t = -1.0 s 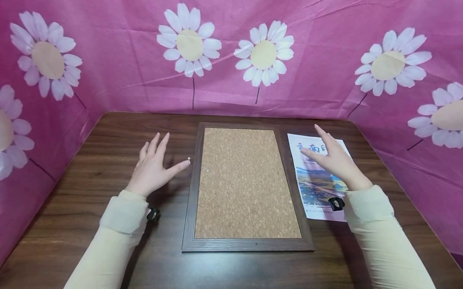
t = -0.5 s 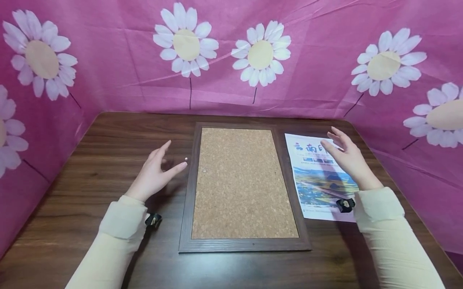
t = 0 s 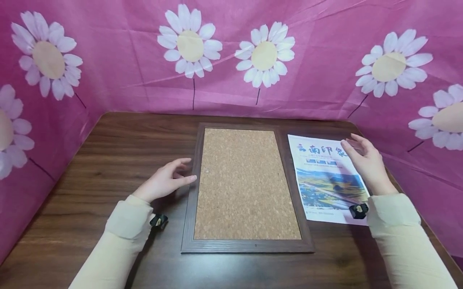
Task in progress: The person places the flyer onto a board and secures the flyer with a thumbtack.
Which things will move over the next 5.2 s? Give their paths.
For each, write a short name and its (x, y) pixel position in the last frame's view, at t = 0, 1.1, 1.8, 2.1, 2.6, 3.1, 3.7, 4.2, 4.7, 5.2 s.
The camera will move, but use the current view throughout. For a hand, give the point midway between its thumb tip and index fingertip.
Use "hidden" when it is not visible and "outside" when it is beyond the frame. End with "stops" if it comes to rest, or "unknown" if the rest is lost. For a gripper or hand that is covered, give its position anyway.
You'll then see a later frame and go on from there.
colorful travel flyer: (325, 175) (326, 176) (327, 179) (328, 178) (333, 169) (338, 160) (339, 154) (340, 151) (314, 156) (295, 161)
right hand: (356, 137) (362, 167) (356, 175) (361, 173) (368, 163) (373, 155) (374, 149) (373, 145) (348, 150) (326, 157)

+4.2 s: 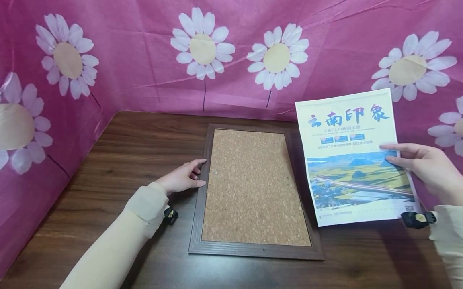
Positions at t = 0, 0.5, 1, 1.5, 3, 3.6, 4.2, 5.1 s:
colorful travel flyer: (353, 157) (326, 161) (306, 165) (282, 169) (254, 175) stops
right hand: (389, 152) (362, 156) (339, 163) (313, 165) (285, 170) (283, 177) (283, 182) (299, 166)

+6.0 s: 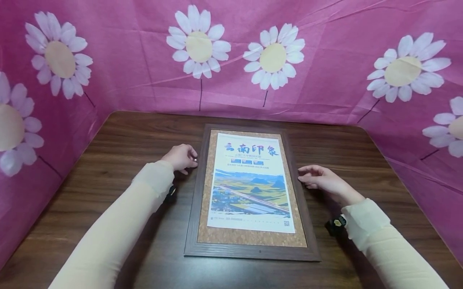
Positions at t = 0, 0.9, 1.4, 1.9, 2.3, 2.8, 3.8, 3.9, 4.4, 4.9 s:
small metal thumbtack: (195, 160) (197, 161) hidden hidden hidden hidden (212, 149) (218, 147) (233, 143) (242, 143)
left hand: (200, 162) (200, 164) (199, 164) (199, 163) (199, 163) (199, 164) (214, 153) (218, 151) (236, 146) (246, 144)

